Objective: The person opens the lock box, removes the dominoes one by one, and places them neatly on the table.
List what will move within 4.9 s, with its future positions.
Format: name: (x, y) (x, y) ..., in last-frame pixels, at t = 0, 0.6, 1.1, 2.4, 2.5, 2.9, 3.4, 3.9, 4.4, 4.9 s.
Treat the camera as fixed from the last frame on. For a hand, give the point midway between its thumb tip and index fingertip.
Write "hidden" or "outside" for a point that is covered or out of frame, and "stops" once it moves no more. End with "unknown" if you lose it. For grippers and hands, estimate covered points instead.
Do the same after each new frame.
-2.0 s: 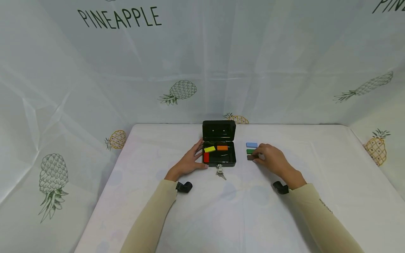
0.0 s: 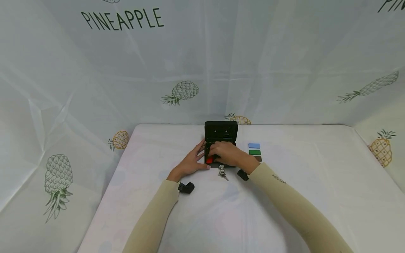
red domino: (209, 160) (211, 161) (223, 152) (257, 164) stops
right hand: (212, 161) (213, 162) (226, 156) (261, 167) (261, 167) (261, 169) (260, 168) (245, 157) (229, 151) (220, 151)

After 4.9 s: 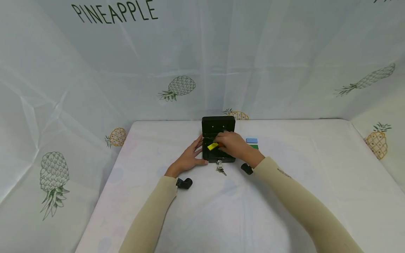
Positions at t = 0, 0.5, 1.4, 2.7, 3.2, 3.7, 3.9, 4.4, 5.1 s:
yellow domino: (213, 146) (213, 147) (211, 147) (218, 146) (240, 147) (254, 162) (255, 165) stops
right hand: (217, 147) (215, 148) (213, 151) (221, 148) (245, 152) (261, 166) (263, 169) stops

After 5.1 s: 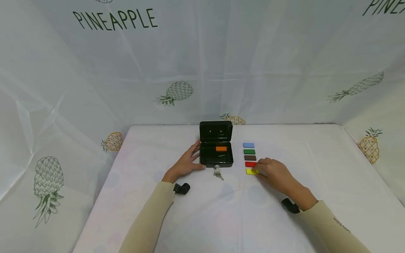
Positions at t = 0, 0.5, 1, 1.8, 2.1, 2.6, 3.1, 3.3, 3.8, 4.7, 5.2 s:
orange domino: (221, 148) (221, 148) (221, 148) (218, 149) (217, 153) (219, 153) (229, 153) (236, 156) (248, 171) (252, 179) (253, 179)
right hand: (258, 175) (244, 159) (227, 151) (223, 153) (221, 154) (221, 154) (233, 156) (241, 160) (254, 175) (257, 183) (257, 182)

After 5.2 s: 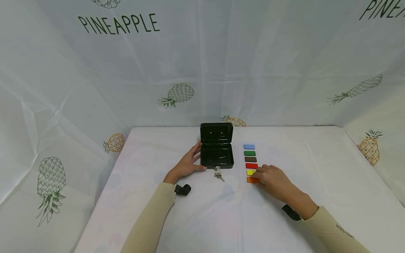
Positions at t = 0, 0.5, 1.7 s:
right hand: (258, 183) (259, 183) (269, 170)

